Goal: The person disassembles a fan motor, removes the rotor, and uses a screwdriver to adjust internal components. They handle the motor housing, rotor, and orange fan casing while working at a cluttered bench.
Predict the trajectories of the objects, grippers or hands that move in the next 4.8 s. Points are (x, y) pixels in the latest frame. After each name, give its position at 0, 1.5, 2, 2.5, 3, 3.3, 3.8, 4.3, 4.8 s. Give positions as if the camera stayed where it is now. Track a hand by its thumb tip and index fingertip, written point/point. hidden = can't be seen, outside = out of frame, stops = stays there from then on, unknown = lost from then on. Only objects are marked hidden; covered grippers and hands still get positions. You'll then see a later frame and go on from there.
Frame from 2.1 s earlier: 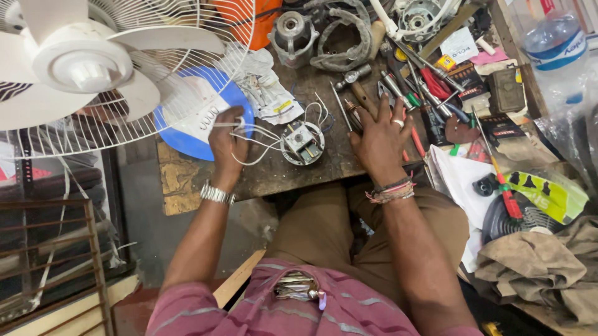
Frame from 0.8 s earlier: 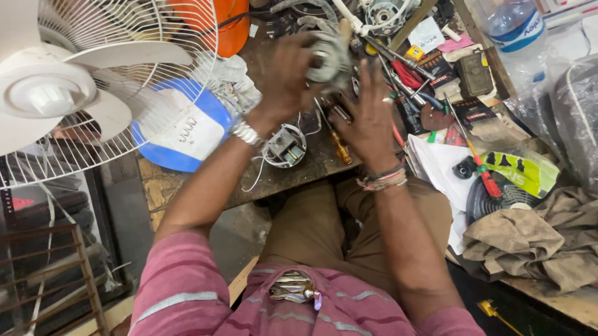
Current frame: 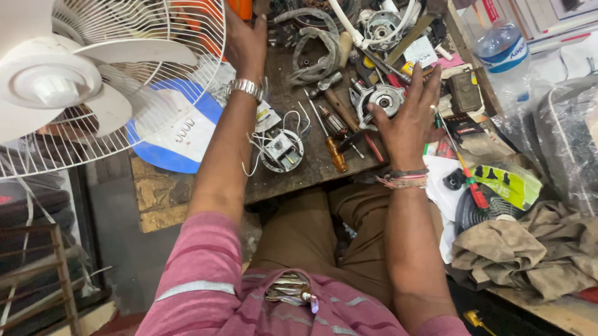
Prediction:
silver metal motor end bracket: (381, 104) (389, 102) (391, 106) stops
large orange casing with cord: (213, 21) (271, 62) (271, 61) (293, 61) (304, 73) (298, 67) (291, 80) (307, 89) (302, 107)
small orange plastic cap: hidden (236, 20) (235, 10) (280, 13) (300, 23) (287, 19) (286, 28) (314, 32) (304, 45)
left hand: (263, 17)/outside (265, 109)/(258, 102) (259, 103)/(258, 94) (269, 98)/(265, 85) (278, 101)/(266, 78) (272, 102)/(263, 84) (264, 97)/(252, 75) (278, 107)/(260, 74) (276, 110)/(253, 84)
right hand: (368, 109)/(420, 66) (355, 114)/(364, 97) (353, 112)/(360, 99) (333, 113)/(350, 91) (335, 117)/(333, 105) (344, 111)/(342, 99) (332, 124)/(333, 100) (334, 128)/(341, 106) (337, 133)/(353, 100)

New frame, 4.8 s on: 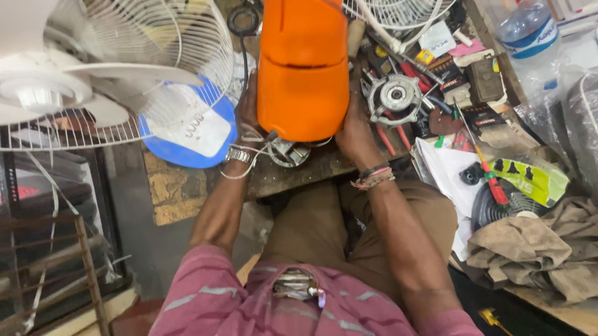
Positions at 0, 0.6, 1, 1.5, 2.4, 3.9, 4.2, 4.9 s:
large orange casing with cord: (303, 99) (307, 109) (296, 79) (282, 52) (289, 52) (329, 61) (326, 61) (331, 71)
small orange plastic cap: (304, 34) (315, 42) (290, 22) (234, 12) hidden (265, 83) (262, 82) (265, 77)
left hand: (276, 102)/(251, 75) (278, 105)/(258, 72) (283, 108)/(250, 66) (254, 87)/(233, 60) (270, 92)/(242, 76) (245, 84)/(255, 78) (259, 88)/(259, 78) (242, 70)/(245, 66)
right hand: (339, 125)/(355, 91) (345, 130)/(357, 95) (342, 117)/(350, 81) (317, 150)/(317, 139) (319, 128)/(310, 106) (336, 107)/(337, 101) (331, 109)/(332, 100) (331, 111)/(334, 97)

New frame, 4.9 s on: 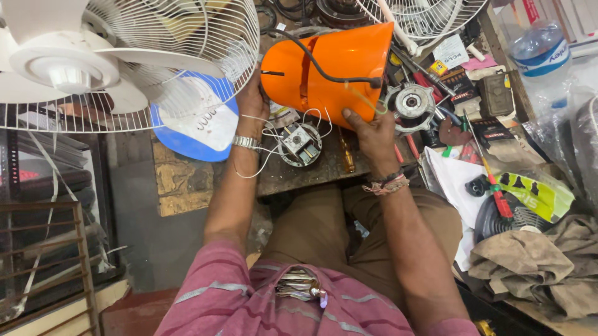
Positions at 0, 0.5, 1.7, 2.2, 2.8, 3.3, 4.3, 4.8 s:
large orange casing with cord: (348, 71) (349, 72) (349, 70) (354, 69) (355, 68) (356, 70) (365, 62) (373, 59)
small orange plastic cap: (282, 73) (284, 72) (281, 69) (282, 69) (285, 70) (285, 75) (288, 84) (288, 82)
left hand: (258, 65)/(261, 62) (262, 63)/(259, 66) (277, 66)/(278, 66) (261, 68)/(262, 68) (265, 71)/(267, 66) (271, 70)/(275, 65) (273, 88)/(285, 72) (267, 83)/(281, 51)
right hand: (347, 110)/(350, 97) (336, 117)/(342, 116) (336, 113)/(339, 109) (343, 111)/(346, 102) (338, 115)/(342, 114) (339, 113)/(343, 109) (342, 106)/(348, 98) (350, 101)/(360, 91)

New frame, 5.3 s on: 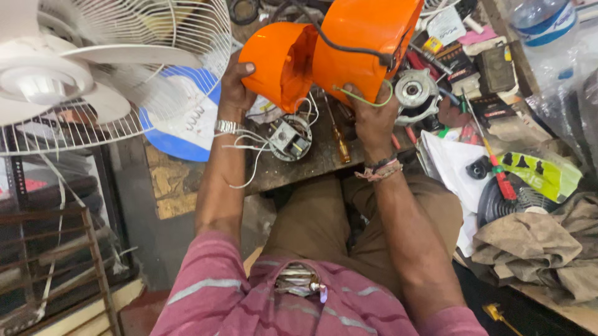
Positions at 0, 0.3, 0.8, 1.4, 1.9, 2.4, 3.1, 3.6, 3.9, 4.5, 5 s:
large orange casing with cord: (365, 45) (372, 49) (387, 57) (551, 65) (547, 36) (525, 54) (515, 56) (520, 50) stops
small orange plastic cap: (278, 65) (272, 77) (263, 65) (262, 56) (264, 49) (272, 41) (265, 52) stops
motor stator with white wires: (290, 138) (290, 138) (290, 138) (290, 138) (290, 138) (290, 138) (290, 138) (290, 138) (287, 135) (290, 137) (293, 111)
thin metal bolt: hidden hidden hidden hidden hidden hidden hidden hidden (484, 79) (364, 117) (329, 114)
left hand: (246, 66)/(264, 45) (230, 67)/(251, 49) (220, 73)/(242, 57) (218, 70)/(238, 55) (221, 47)/(244, 38) (233, 18)/(245, 18) (235, 106)/(231, 93) (259, 167)/(245, 157) (309, 160)/(271, 126) (306, 151)/(277, 122) (272, 109)/(293, 94)
right hand: (348, 87)/(356, 78) (357, 84)/(360, 70) (405, 74)/(407, 52) outside (485, 31)/(506, 17) (441, 78)/(457, 65) (480, 78)/(482, 65) (485, 60)/(491, 54) (488, 96)/(499, 74) (364, 117)/(374, 105) (347, 123)/(346, 113)

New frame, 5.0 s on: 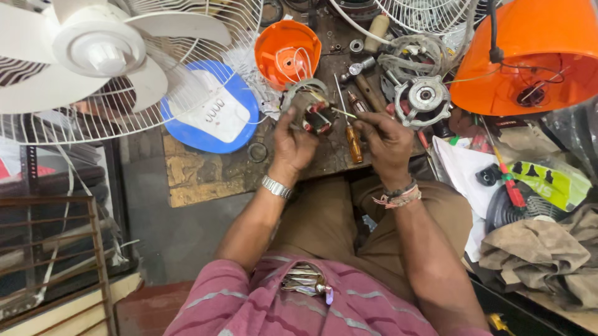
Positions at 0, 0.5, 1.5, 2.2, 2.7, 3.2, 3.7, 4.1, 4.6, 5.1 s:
motor stator with white wires: (310, 108) (309, 102) (325, 107) (341, 108) (332, 117) stops
left hand: (289, 107)/(308, 95) (276, 99)/(307, 89) (290, 104)/(323, 96) (309, 94)/(336, 91) (301, 99)/(330, 96) (296, 97)/(321, 96) (299, 100)/(321, 97) (300, 100)/(326, 99) stops
right hand: (361, 122)/(360, 113) (349, 127)/(352, 122) (329, 133)/(345, 98) (328, 127)/(361, 93) (328, 135)/(340, 96) (319, 138)/(340, 98) (320, 138)/(341, 99) (327, 138)/(337, 102) (329, 135)/(336, 96) (329, 134)/(339, 92)

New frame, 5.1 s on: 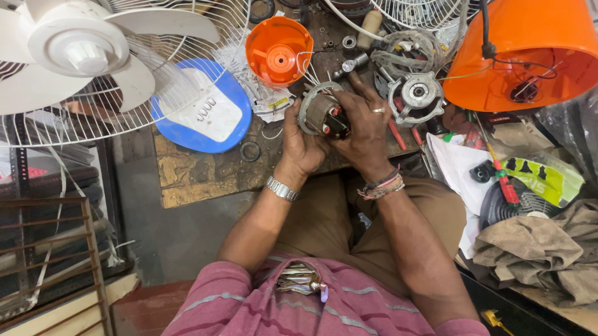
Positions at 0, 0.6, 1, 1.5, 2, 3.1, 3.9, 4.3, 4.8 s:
motor stator with white wires: (324, 110) (315, 102) (318, 105) (315, 106) (318, 106) (320, 103) (308, 109) (289, 120) (263, 121)
left hand: (296, 101)/(324, 95) (279, 94)/(313, 85) (284, 93)/(315, 87) (279, 90)/(310, 85) (288, 90)/(317, 88) (290, 96)/(321, 90) (275, 103)/(304, 90) (259, 114)/(282, 104) (233, 116)/(263, 106)
right hand: (325, 131)/(335, 89) (330, 129)/(353, 91) (334, 133)/(339, 90) (332, 136)/(337, 95) (334, 133)/(341, 93) (338, 130)/(345, 88) (335, 113)/(346, 119) (317, 132)/(324, 131) (333, 121)/(330, 116)

